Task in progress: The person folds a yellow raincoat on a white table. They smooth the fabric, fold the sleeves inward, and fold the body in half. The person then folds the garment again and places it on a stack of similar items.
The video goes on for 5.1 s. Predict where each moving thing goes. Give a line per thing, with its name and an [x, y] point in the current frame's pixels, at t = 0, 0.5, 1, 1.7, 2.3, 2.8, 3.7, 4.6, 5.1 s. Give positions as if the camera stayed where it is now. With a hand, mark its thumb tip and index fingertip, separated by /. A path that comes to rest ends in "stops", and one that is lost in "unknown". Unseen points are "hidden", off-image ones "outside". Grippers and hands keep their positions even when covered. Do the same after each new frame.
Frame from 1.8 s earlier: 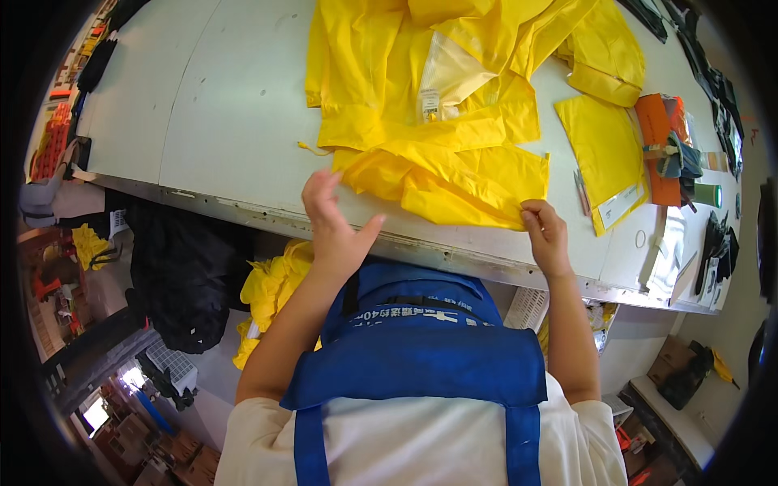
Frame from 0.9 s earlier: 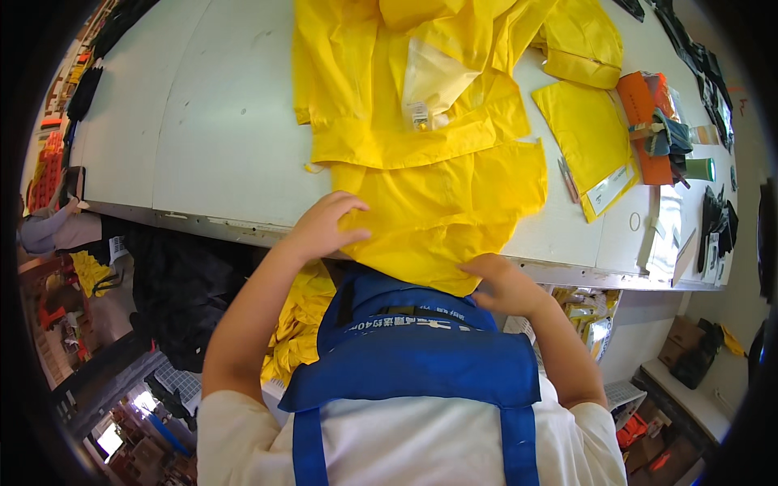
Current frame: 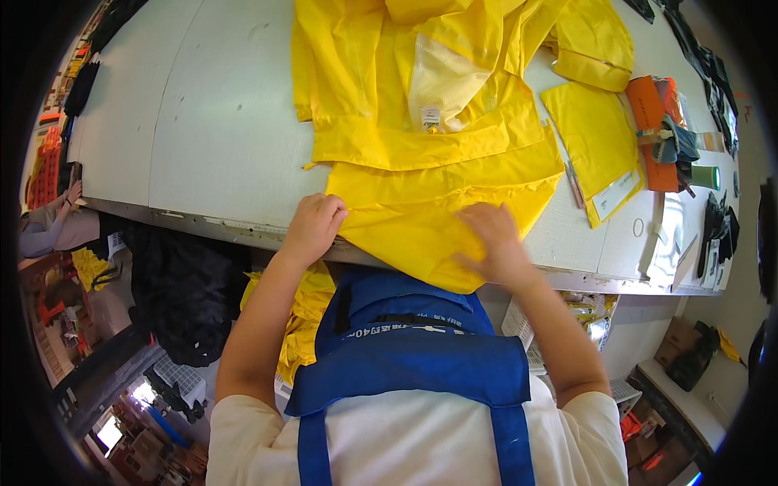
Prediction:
yellow raincoat: [423, 115] [421, 112] [418, 113] [433, 94] [429, 66] [429, 72] [425, 84] [421, 79] [413, 44]
small pink thread snips: [574, 185] [574, 185] [574, 185] [574, 185] [574, 185] [574, 185] [460, 185] [556, 182] [556, 182]
left hand: [341, 213]/[338, 208] [337, 187]/[352, 179] [341, 213]/[338, 196] [445, 204]/[458, 170] [410, 164]/[416, 130] [424, 170]/[404, 146] [428, 183]/[424, 184] [418, 205]/[432, 183] [435, 238]/[434, 221]
right hand: [462, 255]/[466, 215] [420, 252]/[425, 207] [417, 167]/[426, 152] [547, 197]/[565, 190] [447, 221]/[433, 190] [520, 151]/[534, 127] [470, 192]/[469, 182] [495, 256]/[481, 224] [465, 195]/[483, 175]

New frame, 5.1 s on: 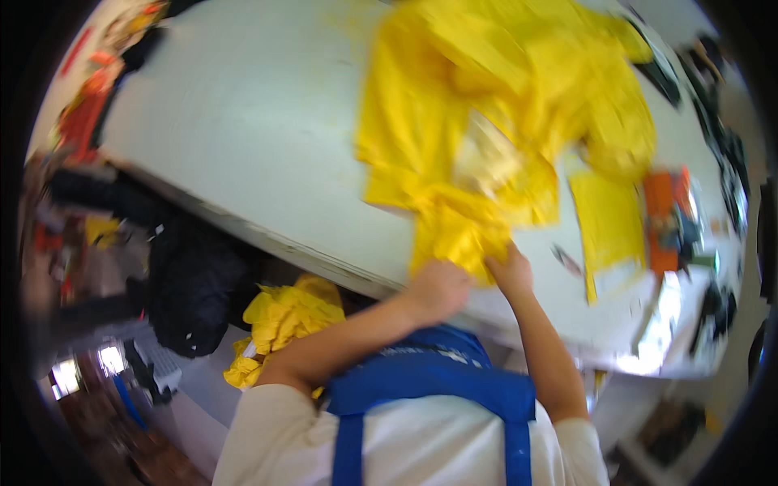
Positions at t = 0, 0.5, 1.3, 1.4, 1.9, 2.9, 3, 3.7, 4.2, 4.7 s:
yellow raincoat: [480, 122] [485, 94] [488, 81] [494, 82] [496, 94] [488, 94] [489, 94] [481, 122] [475, 127] [479, 131]
left hand: [460, 290]/[463, 276] [461, 259]/[457, 251] [469, 240]/[470, 228] [468, 241]/[468, 229] [457, 216]/[453, 206] [426, 202]/[433, 186] [423, 199]/[429, 187] [407, 217]/[408, 211] [448, 211]/[460, 202] [490, 243]/[490, 236]
right hand: [490, 260]/[509, 246] [485, 281]/[484, 262] [485, 247]/[488, 233] [489, 246]/[493, 237] [491, 228]/[495, 213] [499, 213]/[507, 207] [497, 215]/[505, 209] [493, 235]/[499, 233] [494, 234]/[501, 236] [512, 252]/[512, 242]

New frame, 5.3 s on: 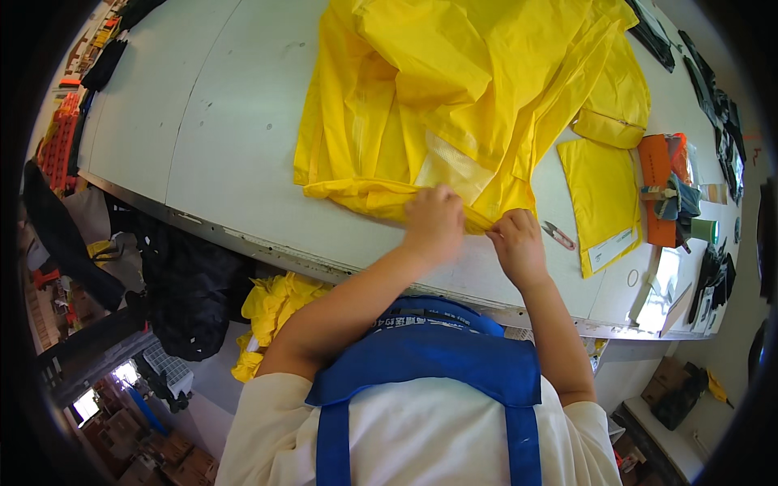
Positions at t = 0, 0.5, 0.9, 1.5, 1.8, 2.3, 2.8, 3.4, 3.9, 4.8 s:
yellow raincoat: [440, 100] [482, 102] [490, 97] [500, 113] [447, 104] [441, 118] [400, 158] [419, 162] [433, 165] [388, 194]
left hand: [456, 213]/[451, 211] [429, 250]/[423, 250] [416, 178]/[423, 171] [416, 84]/[410, 82] [227, 127]/[217, 130] [463, 242]/[462, 205] [340, 140]/[328, 132] [355, 126]/[355, 120] [415, 188]/[416, 136] [361, 221]/[341, 203]
right hand: [495, 235]/[501, 230] [494, 219]/[506, 189] [467, 132]/[462, 115] [517, 335]/[508, 334] [615, 98]/[619, 98] [656, 40]/[637, 25] [455, 292]/[453, 282] [594, 152]/[578, 123] [623, 176]/[629, 153] [425, 188]/[425, 180]

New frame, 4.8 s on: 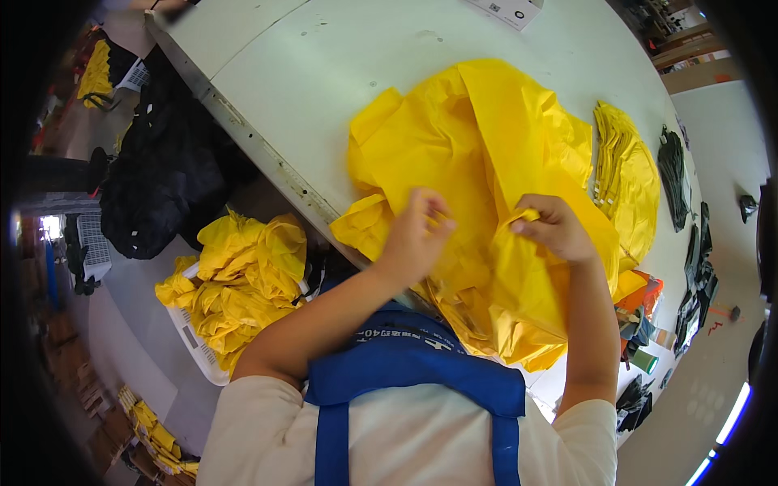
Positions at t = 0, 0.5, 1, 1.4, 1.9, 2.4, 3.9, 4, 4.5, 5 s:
yellow raincoat: [480, 213] [490, 209] [515, 197] [503, 214] [492, 218] [492, 222] [513, 224] [516, 226] [569, 273] [541, 267]
left hand: [441, 220]/[430, 195] [425, 186]/[426, 159] [441, 183]/[452, 146] [425, 163]/[408, 129] [445, 237]/[451, 202] [414, 222]/[418, 201] [473, 276]/[479, 279] [477, 277]/[486, 278] [480, 296]/[481, 276] [480, 158]/[480, 159]
right hand: [515, 226]/[515, 220] [477, 205]/[476, 207] [441, 217]/[446, 212] [517, 208]/[507, 206] [498, 200]/[490, 204] [501, 187]/[490, 189] [495, 294]/[497, 294] [499, 294]/[497, 292] [515, 289]/[515, 267] [549, 334]/[578, 322]

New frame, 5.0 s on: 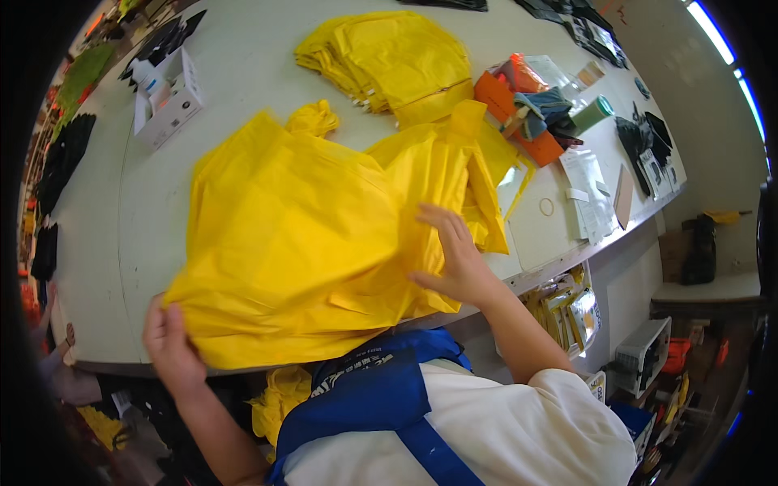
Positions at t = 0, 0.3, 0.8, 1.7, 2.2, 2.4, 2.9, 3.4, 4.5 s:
yellow raincoat: [322, 249] [282, 269] [261, 280] [165, 266] [244, 290] [236, 292] [286, 286] [296, 285] [303, 284]
left hand: [171, 308]/[179, 299] [82, 342]/[85, 322] [119, 359]/[89, 328] unknown
right hand: [415, 262]/[426, 220] [381, 247]/[372, 209] [413, 113]/[410, 104] [406, 173]/[418, 179] [433, 241]/[438, 249] [435, 251]/[434, 259] [444, 281]/[444, 287] [441, 287]/[444, 281] [442, 271]/[434, 267]

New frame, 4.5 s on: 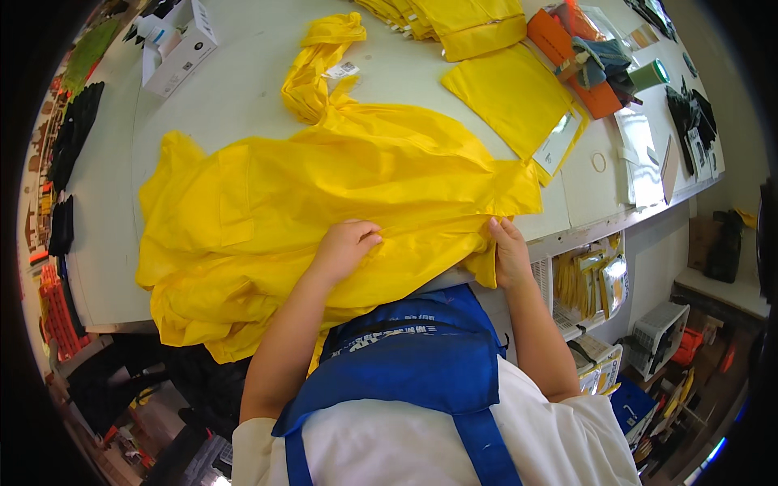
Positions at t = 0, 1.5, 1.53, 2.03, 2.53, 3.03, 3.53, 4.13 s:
yellow raincoat: [334, 225] [315, 224] [319, 222] [321, 218] [291, 232] [262, 241] [241, 257] [228, 272]
left hand: [379, 239]/[378, 235] [290, 283]/[284, 274] [288, 280]/[282, 272] [291, 273]/[287, 271] [261, 290]/[252, 280] [221, 292]/[212, 280] [213, 288]/[208, 271] [220, 313]/[210, 294]
right hand: [491, 220]/[481, 214] [406, 210]/[407, 193] [378, 238]/[371, 226] [372, 245]/[379, 239] [389, 228]/[398, 220] [248, 306]/[227, 304] [263, 323]/[255, 321] [242, 305]/[238, 294]

